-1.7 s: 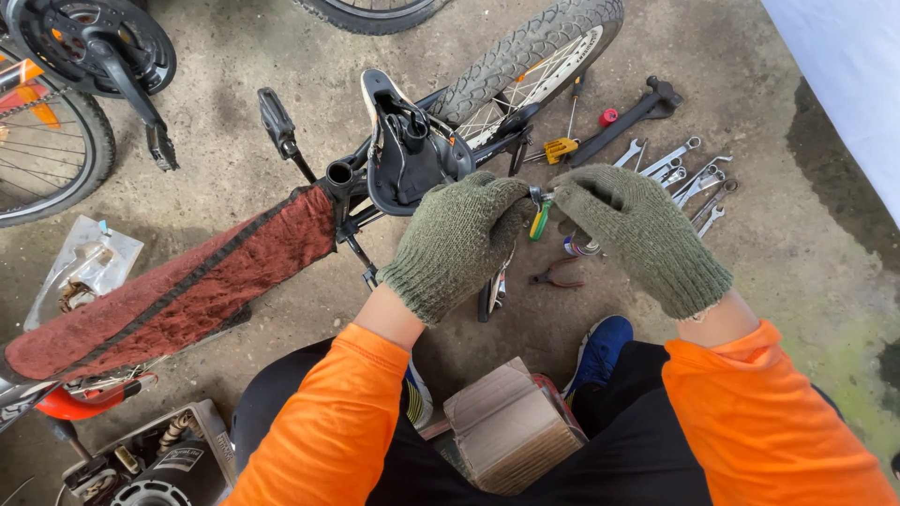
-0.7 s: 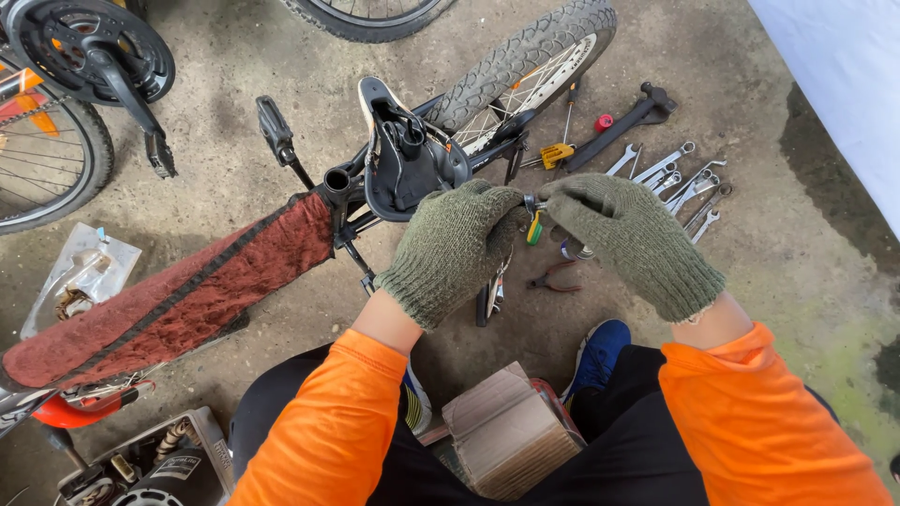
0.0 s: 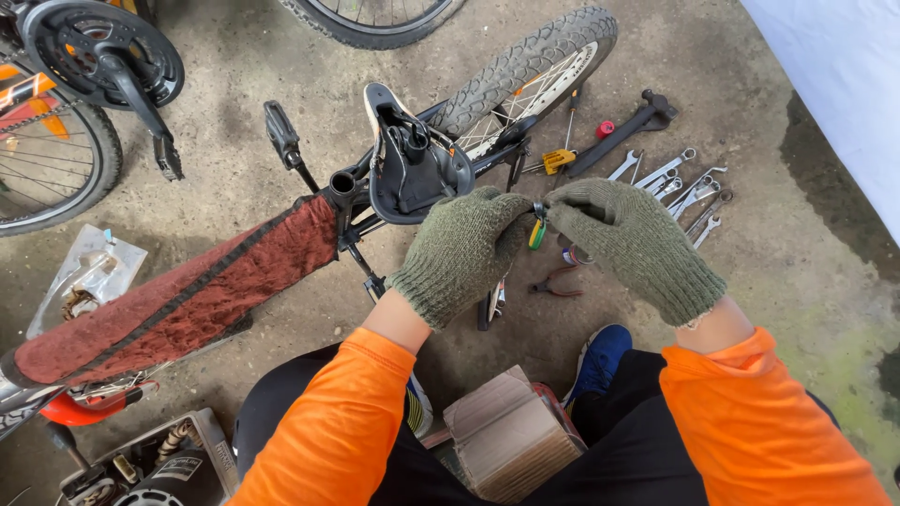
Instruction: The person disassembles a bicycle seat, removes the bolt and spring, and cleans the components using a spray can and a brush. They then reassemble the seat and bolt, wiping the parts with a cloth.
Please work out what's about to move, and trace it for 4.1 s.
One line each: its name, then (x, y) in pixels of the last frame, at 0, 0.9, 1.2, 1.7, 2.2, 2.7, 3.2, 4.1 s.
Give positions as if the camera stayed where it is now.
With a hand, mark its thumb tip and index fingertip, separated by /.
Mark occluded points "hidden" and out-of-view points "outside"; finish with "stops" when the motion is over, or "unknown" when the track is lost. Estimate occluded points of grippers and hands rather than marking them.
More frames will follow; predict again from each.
silver threaded bolt: (541, 209) hidden hidden hidden (527, 212) (509, 142) (498, 163) (488, 182)
small metal seat clamp piece: (539, 209) (543, 234) (543, 232) (544, 229) (544, 226) hidden hidden hidden
left hand: (529, 221)/(532, 215) (541, 234)/(535, 221) (535, 238)/(531, 226) (531, 234)/(523, 225) (514, 219)/(510, 206) (492, 158)/(503, 132) (501, 195)/(511, 172) (492, 207)/(504, 189)
right hand: (557, 214)/(552, 196) (536, 227)/(513, 226) (546, 215)/(527, 213) (534, 294)/(525, 213) (559, 226)/(546, 202) (530, 239)/(524, 230) (487, 280)/(483, 280) (480, 274)/(478, 280)

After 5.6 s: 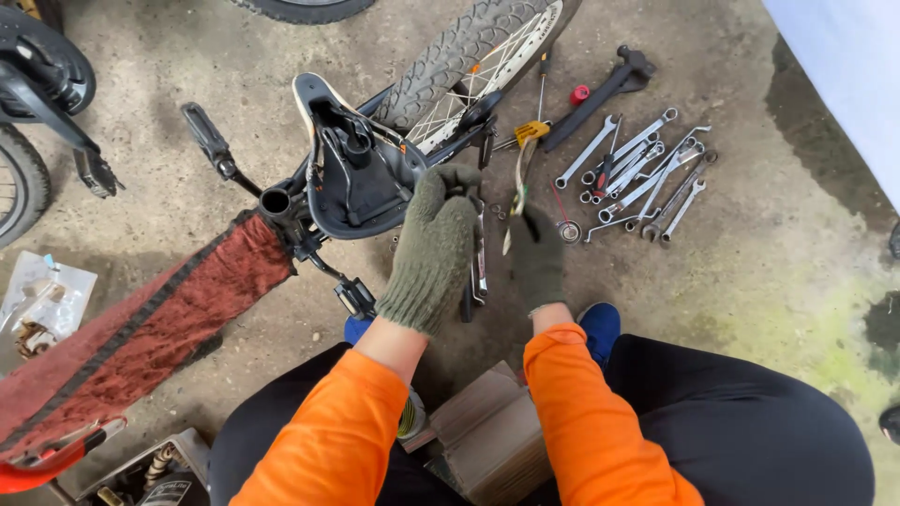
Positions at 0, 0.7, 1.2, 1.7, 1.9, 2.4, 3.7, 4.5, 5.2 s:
old white toothbrush: (517, 197) (517, 173) (488, 136) (494, 146) (493, 143) (495, 142) (504, 143) (504, 152) (514, 153)
spray can with red straw: (567, 232) (567, 232) (564, 227) (571, 205) (599, 132) outside (677, 172) (653, 174) (659, 170)
left hand: (470, 205)/(478, 178) (517, 146)/(520, 130) (507, 141)/(505, 107) (500, 123)/(502, 99) (484, 113)/(487, 87) (463, 99)/(472, 66) (478, 121)/(493, 78) (490, 114)/(492, 82) (500, 112)/(500, 80)
right hand: (516, 219)/(525, 207) (588, 165)/(590, 166) (551, 239)/(581, 214) (566, 204)/(586, 182) (575, 155)/(612, 113) (859, 103)/outside (573, 195)/(613, 108) (556, 184)/(598, 106) (548, 166)/(603, 90)

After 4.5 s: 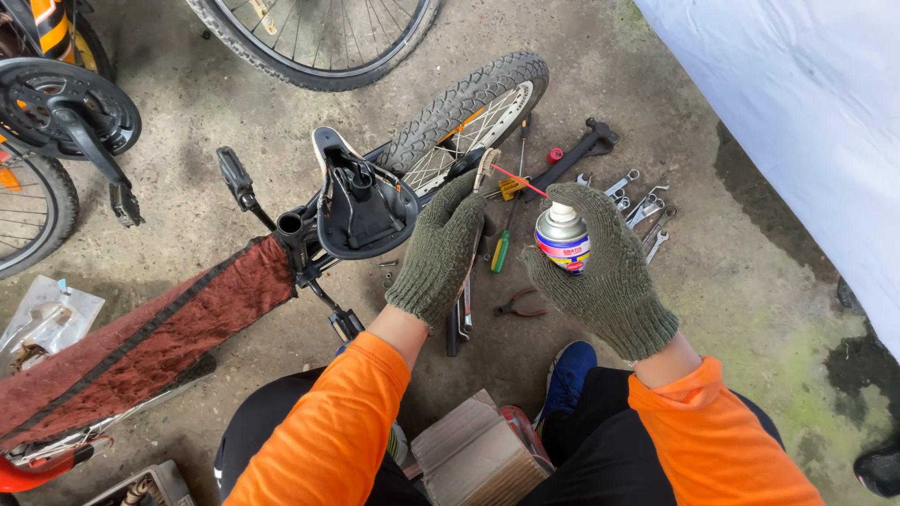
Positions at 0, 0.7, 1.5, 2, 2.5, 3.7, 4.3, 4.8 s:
left hand: (474, 190)/(477, 166) (483, 189)/(483, 164) (488, 189)/(501, 172) (474, 192)/(467, 158) (483, 200)/(503, 175) (476, 201)/(478, 170) (488, 188)/(504, 178) (487, 195)/(502, 177)
right hand: (527, 247)/(556, 190) (520, 233)/(559, 179) (526, 247)/(549, 196) (514, 243)/(539, 182) (519, 233)/(549, 184) (519, 235)/(546, 190) (514, 225)/(545, 187) (514, 226)/(545, 189)

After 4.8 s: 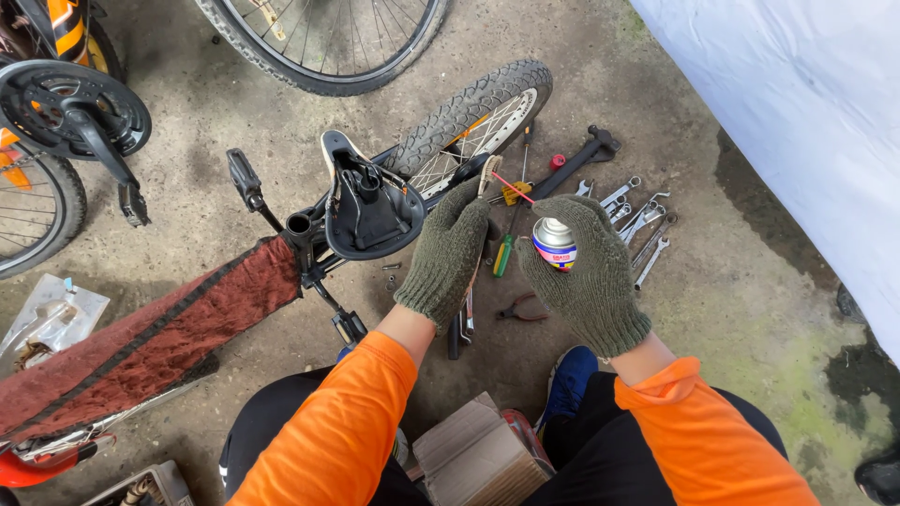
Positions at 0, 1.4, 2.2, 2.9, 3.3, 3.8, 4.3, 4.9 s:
old white toothbrush: (481, 231) (480, 223) (488, 222) (503, 236) (500, 245) (431, 292) (343, 414) outside
spray can with red straw: (555, 250) (562, 247) (564, 248) (554, 275) (546, 278) (536, 282) stops
left hand: (486, 198)/(501, 181) (489, 198)/(487, 167) (504, 218)/(487, 177) (516, 233)/(514, 218) (503, 263)/(515, 249) (433, 282)/(444, 260) (323, 403)/(347, 371) outside/(278, 485)
right hand: (512, 229)/(543, 193) (516, 234)/(546, 198) (537, 228)/(566, 188) (543, 275)/(576, 232) (522, 280)/(545, 241) (513, 273)/(523, 225) (375, 457)/(377, 380) outside/(332, 478)

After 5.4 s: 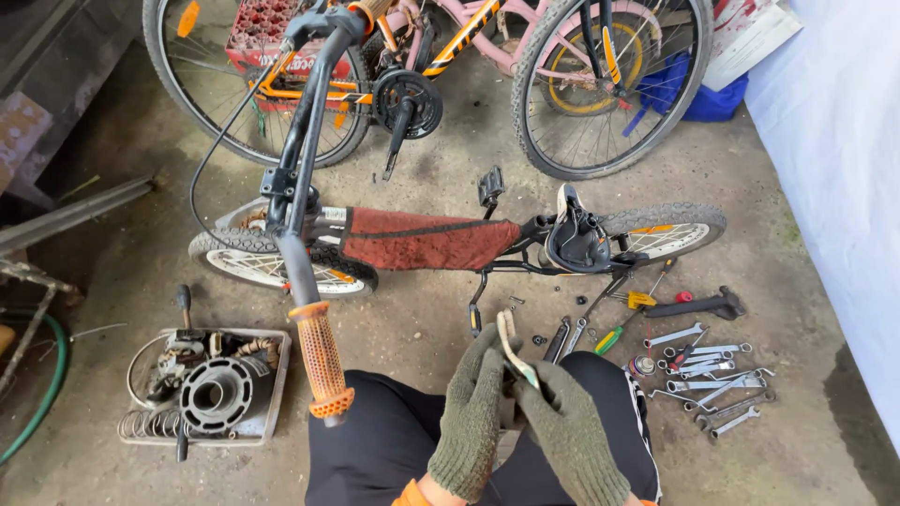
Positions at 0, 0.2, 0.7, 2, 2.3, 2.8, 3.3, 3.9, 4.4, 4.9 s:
silver threaded bolt: hidden (503, 342) (505, 333) (497, 323) (509, 337) (493, 321) (477, 313) (500, 327) (498, 328) (477, 312)
left hand: (492, 361)/(499, 334) (511, 362)/(528, 354) (501, 346)/(502, 313) (497, 340)/(495, 307) (503, 350)/(507, 317) (495, 342)/(494, 308) (473, 331)/(472, 300) (497, 354)/(502, 320) (496, 352)/(501, 317) (482, 339)/(475, 303)
right hand: (522, 391)/(512, 381) (529, 378)/(519, 360) (535, 396)/(547, 348) (528, 410)/(533, 359) (533, 402)/(534, 351) (525, 410)/(527, 354) (512, 430)/(519, 378) (524, 406)/(532, 358) (521, 407)/(531, 358) (511, 424)/(520, 370)

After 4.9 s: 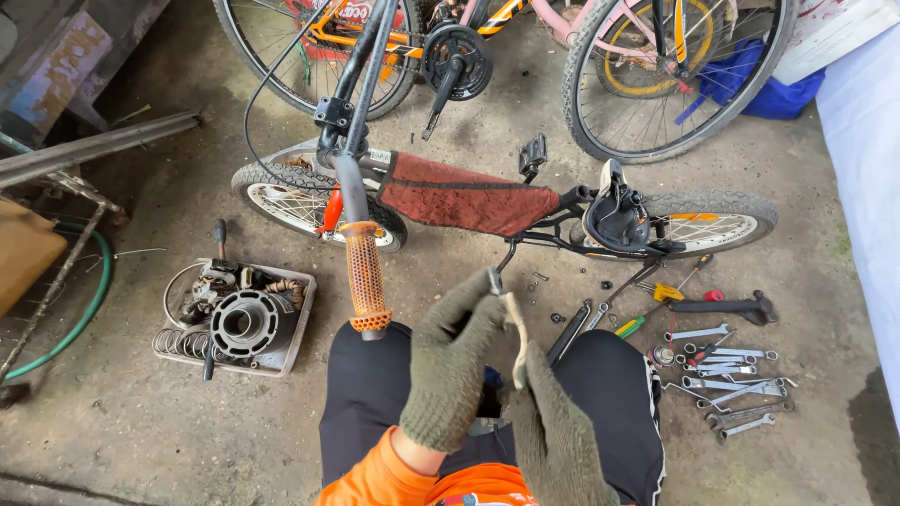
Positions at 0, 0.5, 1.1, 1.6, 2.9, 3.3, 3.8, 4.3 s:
silver threaded bolt: (496, 285) (501, 285) (518, 302) (497, 285) (502, 289) (499, 288) (518, 300) (516, 297)
left hand: (500, 313)/(495, 277) (499, 310)/(501, 278) (511, 326)/(519, 295) (498, 313)/(495, 275) (501, 318)/(503, 280) (495, 315)/(497, 277) (515, 328)/(522, 295) (512, 326)/(516, 291)
right hand: (517, 404)/(533, 350) (523, 405)/(536, 353) (532, 391)/(547, 341) (521, 402)/(529, 347) (528, 401)/(538, 349) (522, 404)/(535, 354) (532, 392)/(547, 346) (530, 387)/(545, 341)

